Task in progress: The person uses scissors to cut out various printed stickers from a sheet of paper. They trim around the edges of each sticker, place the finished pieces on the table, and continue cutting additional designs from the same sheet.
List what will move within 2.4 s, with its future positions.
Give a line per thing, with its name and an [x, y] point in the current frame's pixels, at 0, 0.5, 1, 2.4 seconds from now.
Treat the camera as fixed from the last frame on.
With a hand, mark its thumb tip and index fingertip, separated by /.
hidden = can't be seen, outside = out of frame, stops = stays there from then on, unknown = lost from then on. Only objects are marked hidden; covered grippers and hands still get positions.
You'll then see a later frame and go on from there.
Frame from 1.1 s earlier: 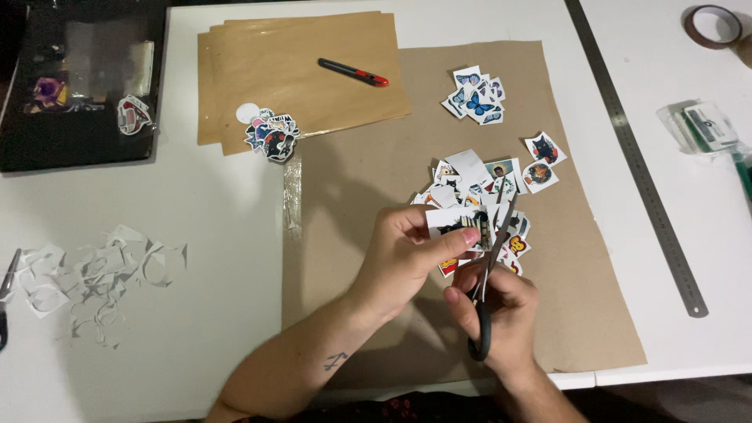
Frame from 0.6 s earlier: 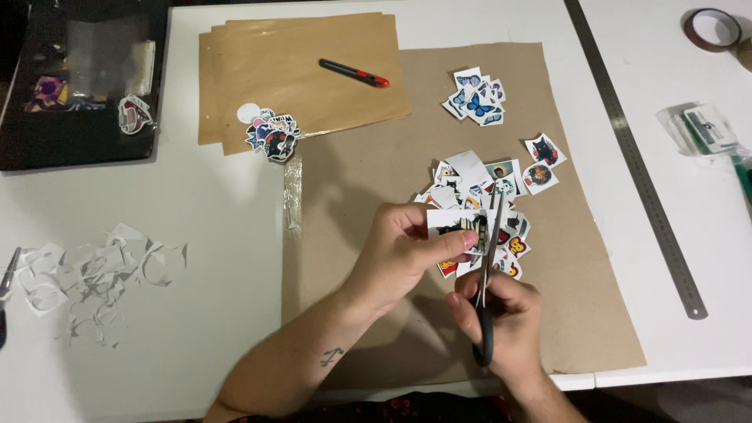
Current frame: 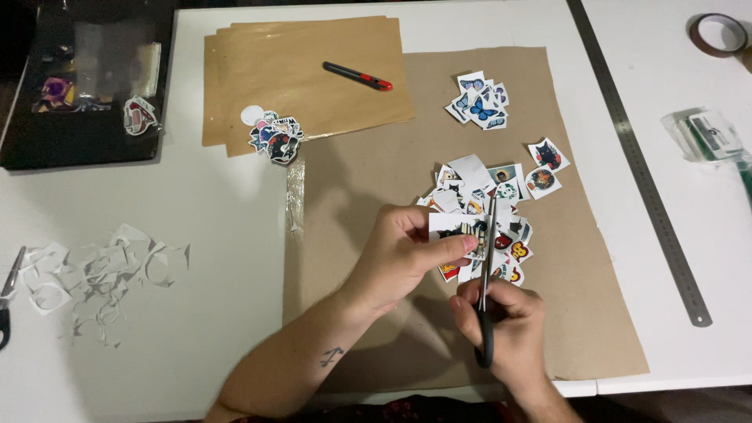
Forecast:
black cat on books sticker: [461, 235] [468, 250] [470, 253] [469, 229]
left hand: [474, 243]/[464, 244] [481, 259]/[473, 259] [482, 264]/[481, 258] [465, 238]/[463, 234]

